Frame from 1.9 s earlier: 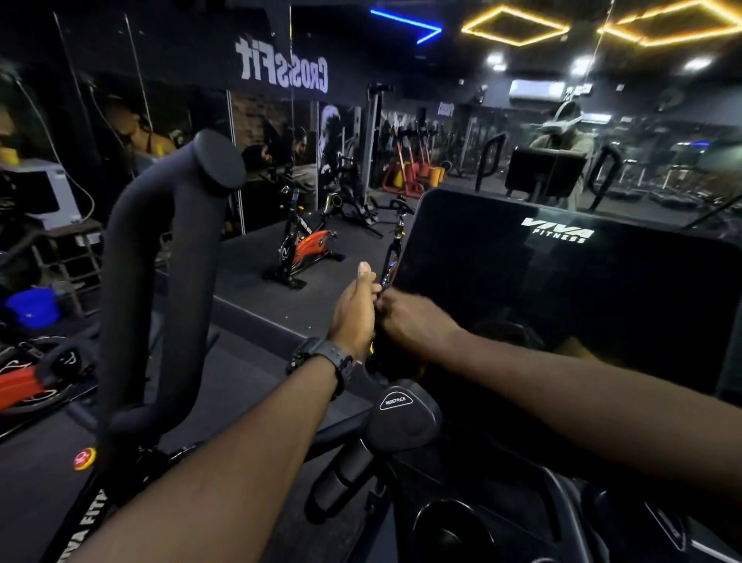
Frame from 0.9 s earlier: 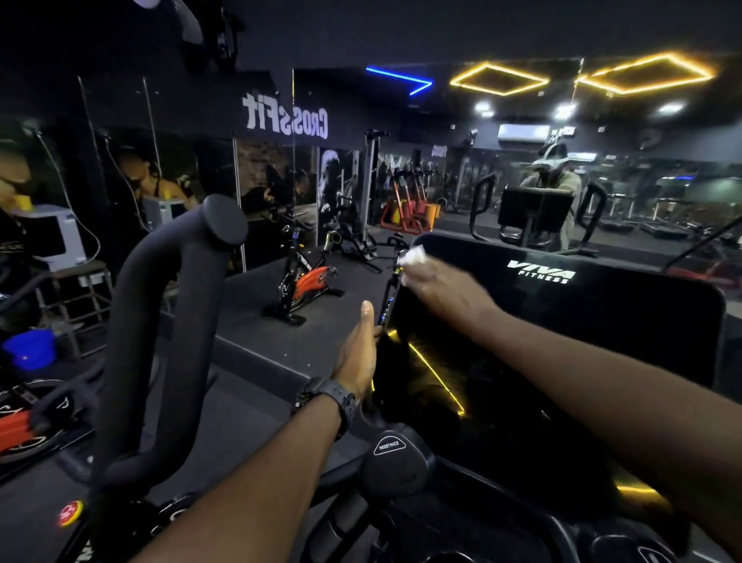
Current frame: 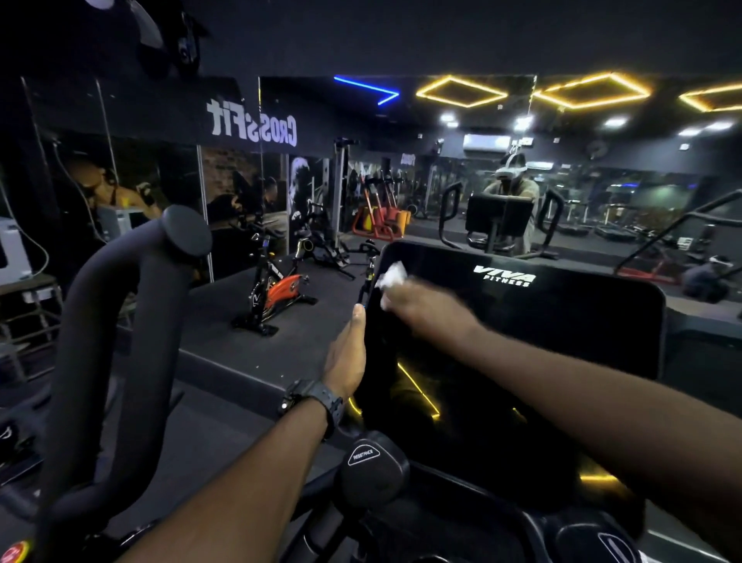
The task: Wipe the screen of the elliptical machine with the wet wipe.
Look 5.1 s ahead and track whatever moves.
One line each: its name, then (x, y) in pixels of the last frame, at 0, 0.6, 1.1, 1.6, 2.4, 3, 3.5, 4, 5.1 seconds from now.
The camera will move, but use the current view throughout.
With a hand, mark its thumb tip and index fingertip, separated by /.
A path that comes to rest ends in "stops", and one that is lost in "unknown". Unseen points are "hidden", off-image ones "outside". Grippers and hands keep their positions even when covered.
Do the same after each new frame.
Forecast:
white wet wipe: (392, 279) (426, 291) (425, 352) (500, 302) (528, 333) (623, 275) (478, 240) (391, 243) (538, 383)
left hand: (364, 302)/(370, 311) (367, 375)/(383, 323) (387, 389)/(408, 341) (426, 389)/(437, 341) (466, 368)/(473, 321) (481, 358)/(485, 317) (459, 341)/(452, 306) (451, 341)/(439, 316) (503, 396)/(512, 347)
right hand: (407, 307)/(392, 297) (443, 323)/(421, 311) (440, 429)/(432, 389) (497, 344)/(489, 312) (512, 398)/(510, 354) (566, 296)/(607, 278) (441, 261)/(455, 252) (371, 257)/(382, 241) (566, 440)/(548, 396)

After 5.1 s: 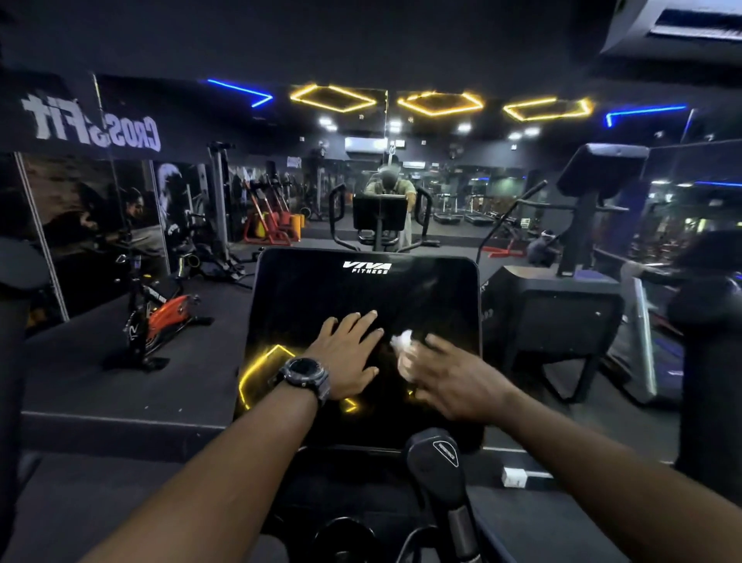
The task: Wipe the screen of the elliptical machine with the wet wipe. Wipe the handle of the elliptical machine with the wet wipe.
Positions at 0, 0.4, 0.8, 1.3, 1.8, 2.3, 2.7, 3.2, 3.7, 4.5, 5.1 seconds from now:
white wet wipe: (402, 348) (395, 311) (392, 318) (275, 254) (30, 250) outside outside (1, 256) outside (3, 244) outside
left hand: (377, 365)/(381, 323) (371, 362)/(374, 318) (356, 367)/(367, 317) (267, 311)/(255, 240) outside outside outside outside outside outside outside
right hand: (425, 386)/(411, 357) (410, 340)/(402, 312) (405, 332)/(384, 316) (284, 268)/(270, 249) (33, 266)/(11, 239) (9, 257)/outside outside (23, 273)/(3, 256) (28, 268)/(0, 255) (35, 254)/(8, 238) (31, 267)/(7, 249)

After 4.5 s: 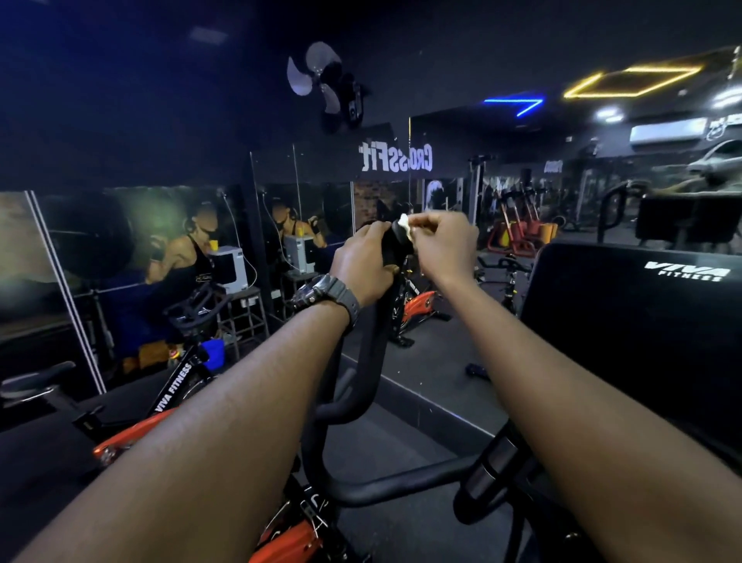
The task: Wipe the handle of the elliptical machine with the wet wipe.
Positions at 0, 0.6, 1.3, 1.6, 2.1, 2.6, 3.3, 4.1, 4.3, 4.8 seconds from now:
white wet wipe: (405, 223) (404, 225) (407, 234) (395, 254) (377, 290) (368, 294) (373, 309) hidden hidden hidden
left hand: (393, 265)/(387, 222) (394, 268)/(387, 225) (385, 258)/(387, 217) (381, 250)/(387, 216) (366, 280)/(372, 269) (382, 354)/(371, 334) (384, 351)/(374, 336) (387, 333)/(376, 309) (387, 334)/(355, 310) (390, 333)/(359, 314)
right hand: (417, 230)/(407, 219) (415, 237)/(406, 226) (407, 253)/(404, 244) (403, 262)/(401, 253) (373, 313)/(377, 315) (385, 302)/(382, 298) (385, 315)/(375, 302) (406, 264)/(377, 273) (412, 288)/(359, 312) (407, 308)/(358, 342)

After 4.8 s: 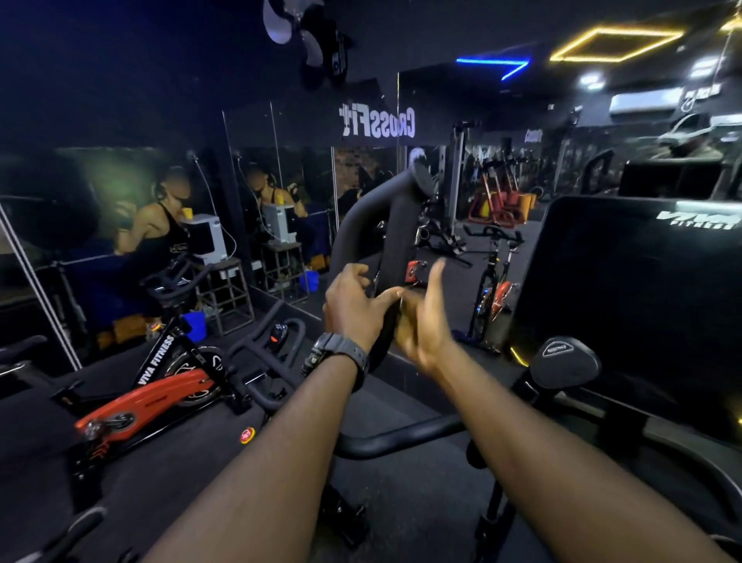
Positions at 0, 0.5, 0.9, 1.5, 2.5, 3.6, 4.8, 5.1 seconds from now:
white wet wipe: hidden (410, 277) (406, 290) (382, 315) (354, 344) (350, 362) (380, 251) (379, 236)
left hand: (401, 290)/(367, 271) (400, 297)/(379, 281) (398, 306)/(382, 290) (389, 329)/(369, 328) (364, 373)/(359, 364) (356, 375)/(352, 358) (361, 302)/(372, 289) (355, 299)/(362, 296)
right hand: (423, 261)/(367, 300) (442, 245)/(380, 261) (436, 261)/(373, 274) (390, 282)/(359, 291) (363, 363)/(360, 351) (356, 390)/(351, 375) (390, 265)/(385, 255) (381, 251)/(390, 246)

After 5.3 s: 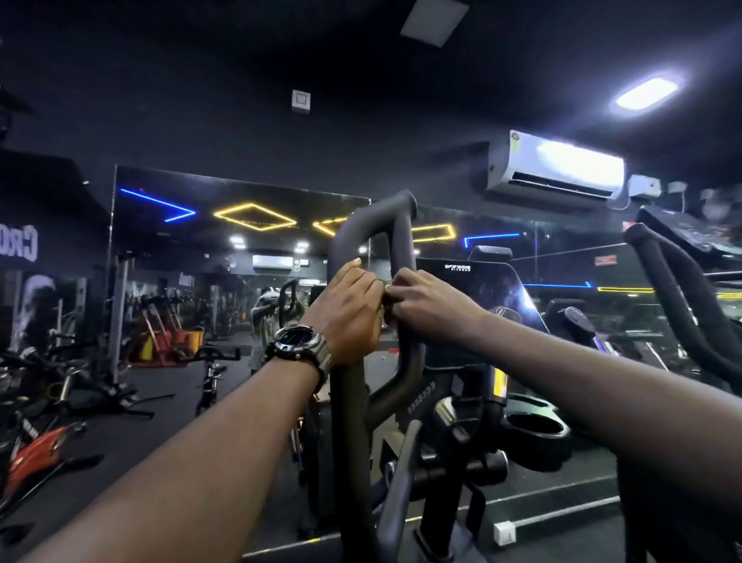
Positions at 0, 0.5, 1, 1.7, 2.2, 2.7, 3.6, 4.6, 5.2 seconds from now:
white wet wipe: (388, 245) (399, 258) (364, 206) (407, 187) (416, 209) (411, 194) (380, 203) (349, 227) (360, 249)
left hand: (379, 306)/(380, 302) (402, 316)/(381, 253) (374, 259)/(347, 211) (356, 265)/(342, 214) (356, 265)/(342, 213) (356, 264)/(344, 213) (356, 271)/(341, 220) (344, 266)/(334, 250) (336, 265)/(338, 265)
right hand: (398, 311)/(398, 312) (419, 265)/(397, 259) (393, 221)/(377, 211) (414, 200)/(417, 214) (410, 220)/(407, 226) (407, 198)/(399, 193) (394, 203)/(387, 196) (369, 228)/(363, 222) (371, 256)/(364, 248)

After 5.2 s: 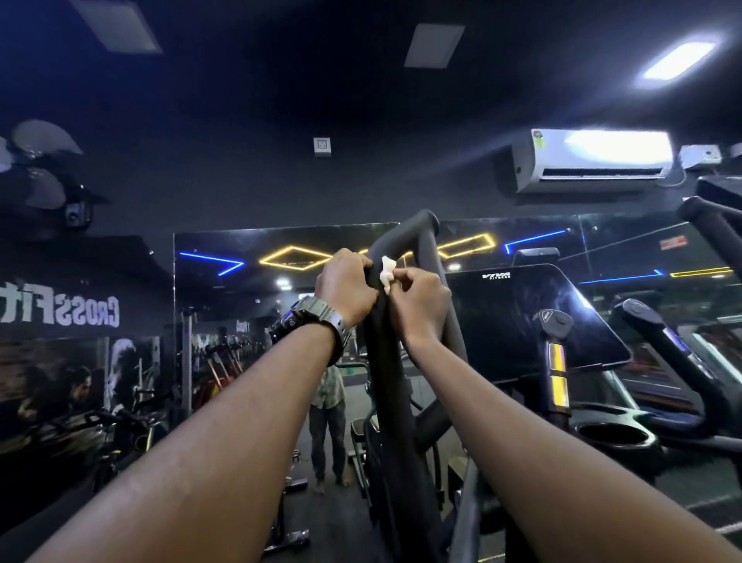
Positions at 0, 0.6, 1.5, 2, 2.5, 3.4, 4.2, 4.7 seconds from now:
white wet wipe: (387, 273) (407, 252) (385, 270) (361, 279) (365, 341) (394, 336) (405, 408) (399, 412)
left hand: (366, 291)/(367, 291) (368, 289)/(373, 277) (376, 295)/(375, 282) (392, 339)/(373, 314) (395, 365)/(377, 350) (411, 388)/(388, 355) (407, 390)/(386, 362) (390, 399)/(371, 378)
right hand: (398, 277)/(391, 271) (405, 267)/(394, 271) (393, 274)/(383, 265) (369, 288)/(369, 281) (382, 351)/(366, 338) (408, 341)/(403, 330) (420, 413)/(411, 400) (398, 437)/(400, 428)

